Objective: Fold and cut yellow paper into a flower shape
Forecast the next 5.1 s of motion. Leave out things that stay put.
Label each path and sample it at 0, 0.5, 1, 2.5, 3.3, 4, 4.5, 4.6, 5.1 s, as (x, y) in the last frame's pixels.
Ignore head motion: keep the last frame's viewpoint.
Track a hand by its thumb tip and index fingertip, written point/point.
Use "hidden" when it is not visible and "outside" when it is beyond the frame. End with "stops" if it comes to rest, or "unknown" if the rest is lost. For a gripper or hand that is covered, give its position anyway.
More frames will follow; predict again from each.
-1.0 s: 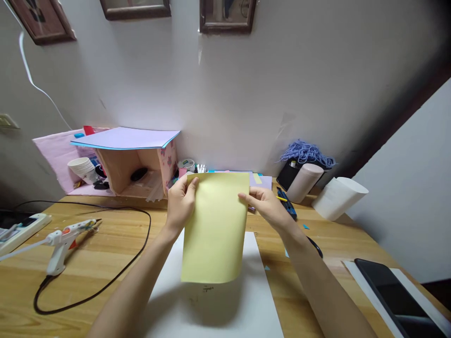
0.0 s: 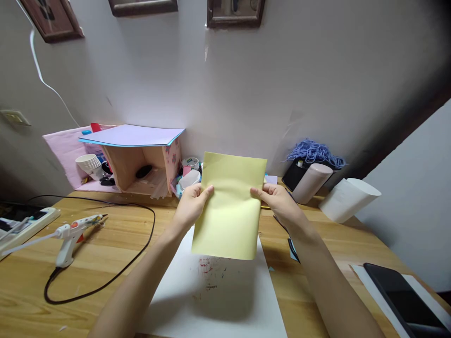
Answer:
yellow paper sheet: (230, 206) (233, 194) (228, 188) (229, 171) (247, 158) (248, 165) (237, 161) (233, 162) (231, 185)
left hand: (217, 186)/(212, 197) (218, 188)/(218, 196) (216, 187)/(214, 193) (214, 187)/(213, 187) (211, 179)/(214, 183) (233, 198)/(228, 203) (222, 195)/(219, 202) (218, 195)/(215, 202) (212, 208)/(209, 215)
right hand: (251, 189)/(247, 194) (251, 189)/(250, 197) (247, 193)/(248, 202) (242, 210)/(240, 216) (242, 192)/(240, 195) (230, 200)/(227, 204) (257, 185)/(258, 189) (267, 181)/(267, 184) (262, 190)/(259, 184)

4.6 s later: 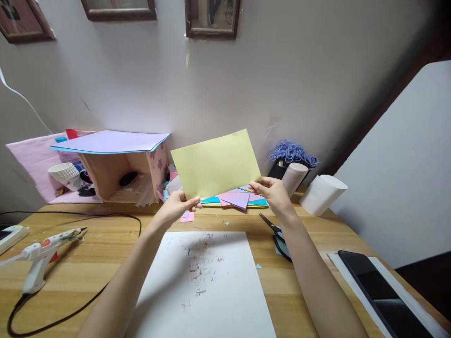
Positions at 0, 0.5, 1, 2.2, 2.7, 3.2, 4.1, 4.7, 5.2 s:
yellow paper sheet: (216, 166) (216, 188) (219, 182) (235, 176) (218, 169) (220, 169) (212, 181) (242, 236) (232, 254)
left hand: (204, 199)/(201, 206) (198, 212)/(196, 219) (205, 200)/(206, 199) (181, 183)/(181, 183) (204, 199)/(202, 199) (213, 199)/(213, 203) (198, 214)/(195, 215) (215, 214)/(211, 216) (210, 234)/(208, 239)
right hand: (249, 183)/(250, 185) (246, 191)/(243, 186) (244, 185)/(242, 182) (248, 194)/(244, 185) (265, 176)/(252, 176) (222, 204)/(218, 204) (264, 182)/(263, 184) (258, 237)/(266, 240) (240, 242)/(263, 240)

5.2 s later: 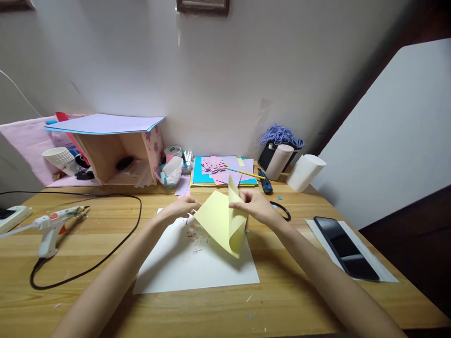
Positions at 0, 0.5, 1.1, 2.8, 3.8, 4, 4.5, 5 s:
yellow paper sheet: (224, 221) (242, 217) (210, 229) (218, 224) (243, 228) (238, 228) stops
yellow paper half sheet: hidden hidden hidden hidden (189, 230) (189, 231) (186, 225) (217, 168)
pink paper flower with yellow stem: (216, 165) (216, 165) (216, 165) (216, 165) (216, 165) (216, 165) (216, 166) (239, 119)
left hand: (205, 204)/(203, 210) (203, 217)/(202, 211) (178, 228)/(176, 211) (205, 220)/(204, 204) (178, 224)/(159, 206) (175, 225)/(157, 207) (181, 215)/(180, 208) (208, 172)/(208, 171)
right hand: (230, 206)/(250, 204) (271, 215)/(268, 217) (240, 203)/(248, 212) (242, 210)/(248, 215) (258, 228)/(255, 227) (253, 200)/(254, 202) (247, 174)/(245, 174) (260, 156)/(258, 157)

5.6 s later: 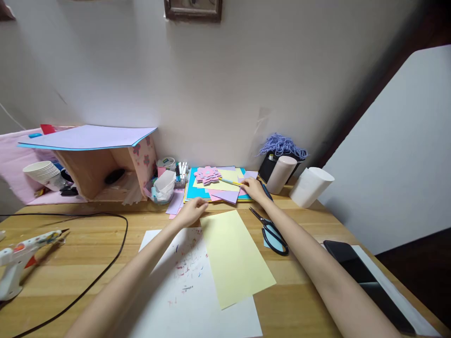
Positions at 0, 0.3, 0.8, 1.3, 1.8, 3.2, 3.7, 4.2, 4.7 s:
yellow paper sheet: (235, 257) (236, 258) (200, 215) (221, 250) (220, 257) (215, 260) (216, 260) (220, 260) (217, 267)
left hand: (209, 204)/(207, 203) (216, 230)/(213, 216) (194, 238)/(195, 230) (222, 303)/(230, 327) (195, 262)/(202, 244) (199, 263)/(205, 237) stops
right hand: (241, 185)/(239, 184) (247, 192)/(243, 190) (240, 232)/(229, 235) (237, 236)/(234, 224) (235, 243)/(223, 230) (234, 257)/(216, 242) (232, 263)/(219, 245) (262, 286)/(246, 264) (207, 246)/(198, 233)

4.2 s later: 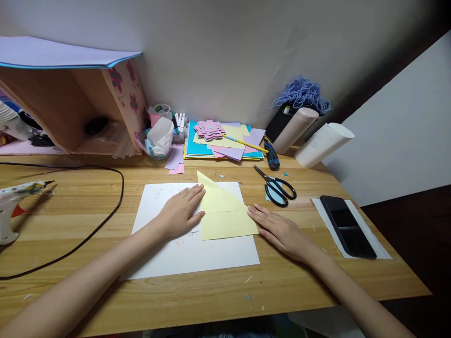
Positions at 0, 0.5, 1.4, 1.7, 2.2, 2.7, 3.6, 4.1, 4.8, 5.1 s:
yellow paper sheet: (223, 210) (222, 216) (199, 165) (196, 181) (192, 193) (195, 195) (193, 208) (192, 213) (190, 225) (195, 206)
left hand: (204, 213)/(208, 191) (202, 214)/(207, 191) (205, 146)/(200, 156) (208, 154)/(200, 165) (214, 145)/(209, 160) (218, 146)/(213, 160) (220, 145)/(216, 161) (216, 139)/(211, 155) (217, 149)/(212, 160) (211, 126)/(208, 145)
right hand: (263, 230)/(249, 213) (211, 199)/(201, 187) (222, 143)/(217, 139) (232, 138)/(229, 141) (240, 136)/(237, 137) (244, 131)/(239, 134) (256, 122)/(252, 136) (229, 144)/(222, 150) (211, 169)/(210, 175) (208, 164)/(210, 171)

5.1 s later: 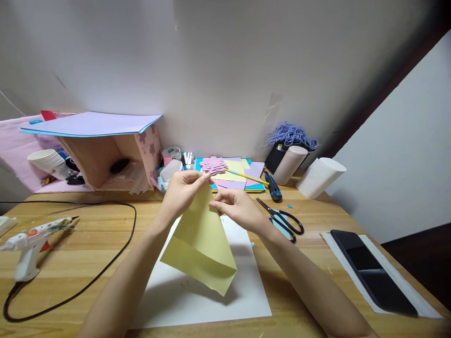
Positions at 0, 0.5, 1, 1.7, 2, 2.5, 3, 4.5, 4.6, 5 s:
yellow paper sheet: (200, 242) (186, 218) (197, 208) (207, 223) (205, 221) (218, 224) (220, 222) (256, 222) (258, 219) (243, 204)
left hand: (212, 174)/(211, 187) (171, 153)/(175, 158) (168, 165)/(168, 166) (216, 191)/(216, 197) (213, 189)/(213, 196) (212, 193)/(210, 200) (219, 195)/(220, 200) (235, 218)/(227, 216) (241, 219)/(235, 220) (233, 205)/(228, 211)
right hand: (211, 203)/(213, 209) (209, 209)/(210, 214) (223, 198)/(224, 201) (229, 191)/(226, 194) (228, 188)/(224, 186) (227, 193)/(228, 197) (230, 194)/(230, 196) (261, 183)/(257, 185) (270, 182)/(264, 183) (285, 218)/(284, 213)

